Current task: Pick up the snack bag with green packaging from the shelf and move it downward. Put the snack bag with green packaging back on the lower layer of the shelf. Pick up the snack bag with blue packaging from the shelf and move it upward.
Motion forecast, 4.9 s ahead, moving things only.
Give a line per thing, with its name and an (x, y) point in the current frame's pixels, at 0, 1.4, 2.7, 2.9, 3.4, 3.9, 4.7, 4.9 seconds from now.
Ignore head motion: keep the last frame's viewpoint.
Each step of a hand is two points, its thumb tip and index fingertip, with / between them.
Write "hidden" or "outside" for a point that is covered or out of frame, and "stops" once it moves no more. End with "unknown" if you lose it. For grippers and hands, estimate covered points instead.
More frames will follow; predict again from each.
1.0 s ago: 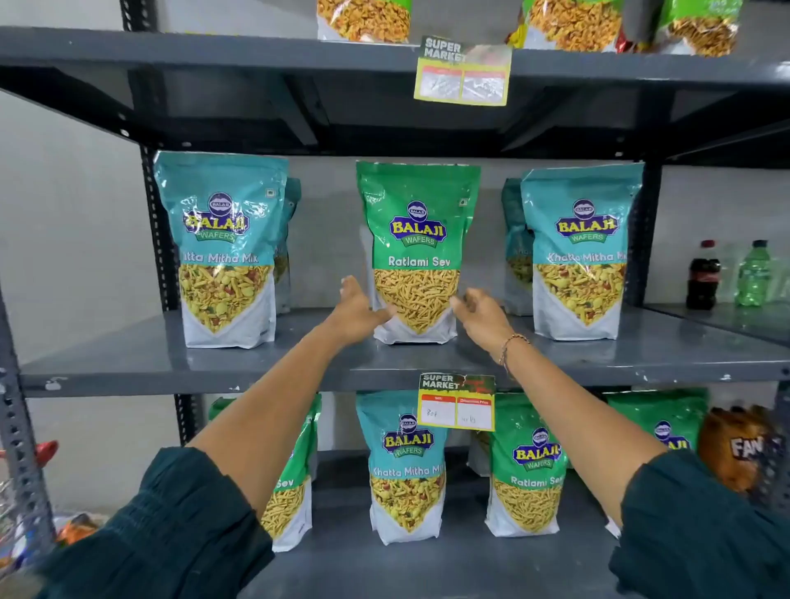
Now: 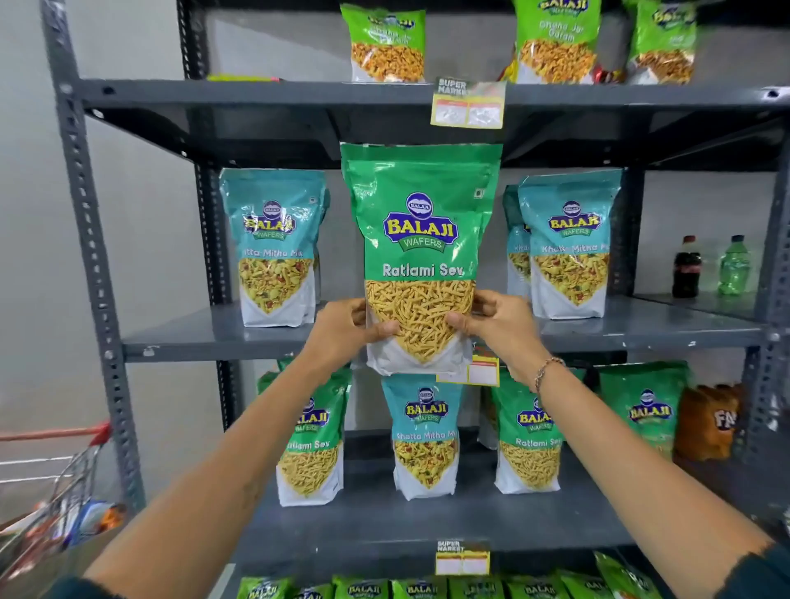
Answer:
green Ratlami Sev snack bag: (420, 257) (357, 448) stops
blue Khatta Mitha snack bag: (425, 435) (425, 435) (423, 416) (428, 418) (477, 450) (499, 428) (438, 222) (435, 227)
left hand: (404, 329)/(388, 321) (346, 510)/(319, 486) (401, 463)/(386, 461) (405, 465)/(399, 458) (442, 495)/(437, 481) (449, 491)/(445, 473) (401, 276)/(396, 272) (403, 273)/(398, 271)
right hand: (443, 320)/(452, 300) (375, 502)/(385, 478) (436, 466)/(460, 448) (441, 471)/(458, 460) (481, 509)/(499, 490) (503, 516)/(520, 488) (452, 283)/(463, 268) (449, 280)/(458, 267)

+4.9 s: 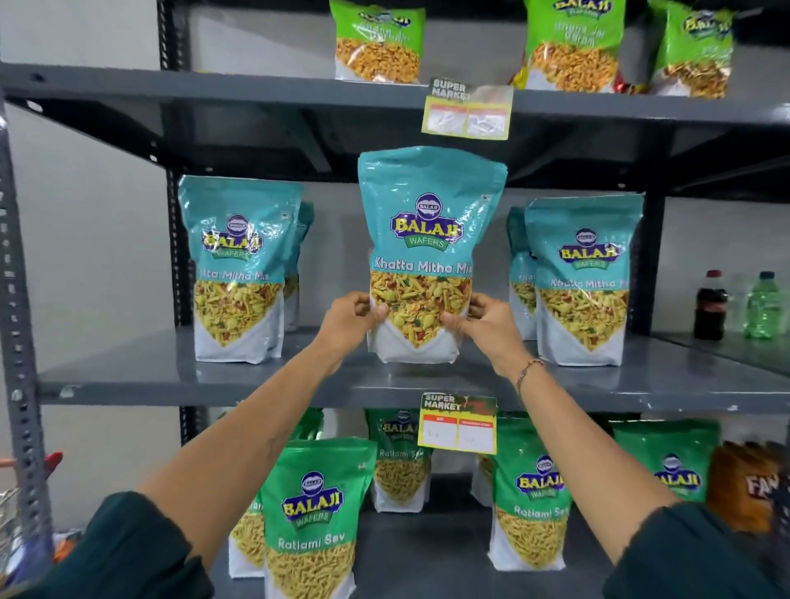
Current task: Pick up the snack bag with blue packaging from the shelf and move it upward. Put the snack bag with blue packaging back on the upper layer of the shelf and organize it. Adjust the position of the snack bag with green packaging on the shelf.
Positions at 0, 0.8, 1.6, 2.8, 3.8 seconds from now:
green Ratlami Sev snack bag: (314, 521) (314, 521) (314, 521) (397, 485) (406, 482)
blue Khatta Mitha snack bag: (425, 254) (422, 276) (419, 348) stops
left hand: (384, 307)/(379, 303) (394, 319)/(391, 317) (317, 429)/(330, 428) (376, 551)/(356, 533) (389, 539)/(366, 527)
right hand: (438, 319)/(450, 303) (436, 325)/(445, 314) (374, 441)/(374, 435) (416, 554)/(424, 528) (424, 544)/(436, 520)

